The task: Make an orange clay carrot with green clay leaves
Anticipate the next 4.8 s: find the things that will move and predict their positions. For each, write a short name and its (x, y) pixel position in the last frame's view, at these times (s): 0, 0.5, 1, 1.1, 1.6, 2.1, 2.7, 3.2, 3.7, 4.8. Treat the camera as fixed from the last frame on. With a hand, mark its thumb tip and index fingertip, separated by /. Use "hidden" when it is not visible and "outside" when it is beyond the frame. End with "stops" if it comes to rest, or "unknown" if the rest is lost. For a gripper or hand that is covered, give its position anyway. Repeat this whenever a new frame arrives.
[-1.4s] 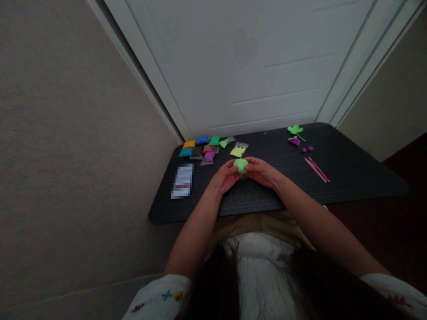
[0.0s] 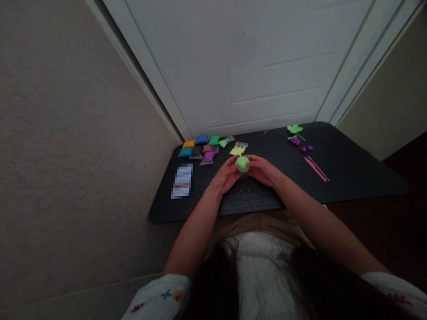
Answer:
light green clay piece: (242, 164) (242, 163) (247, 157) (248, 157) (235, 155) (240, 160) stops
left hand: (238, 166)/(239, 157) (241, 168)/(239, 157) (240, 165)/(236, 156) (242, 166)/(237, 156) (229, 159)/(230, 157) (236, 161)/(236, 158) (236, 162)/(237, 157) (236, 162)/(237, 159) (238, 163)/(238, 158) (234, 162)/(235, 158)
right hand: (247, 164)/(244, 158) (248, 162)/(245, 157) (249, 158)/(250, 153) (248, 159)/(249, 154) (249, 156)/(246, 155) (240, 168)/(238, 162) stops

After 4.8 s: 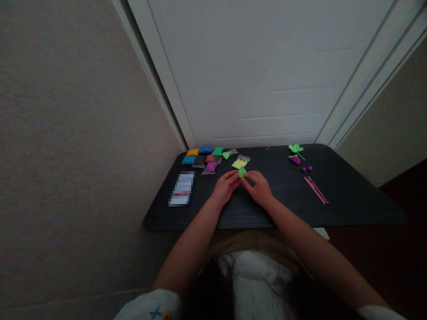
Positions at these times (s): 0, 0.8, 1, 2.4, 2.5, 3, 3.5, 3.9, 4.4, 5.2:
light green clay piece: (242, 172) (242, 175) (242, 175) (244, 181) (243, 180) (244, 181) (245, 182) (243, 180) (245, 179) (243, 182)
left hand: (237, 176)/(237, 172) (238, 177)/(238, 173) (239, 178)/(238, 174) (240, 182)/(245, 179) (240, 182)/(244, 178) (241, 183)/(244, 179) (243, 184)/(246, 180) (239, 180)/(242, 177) stops

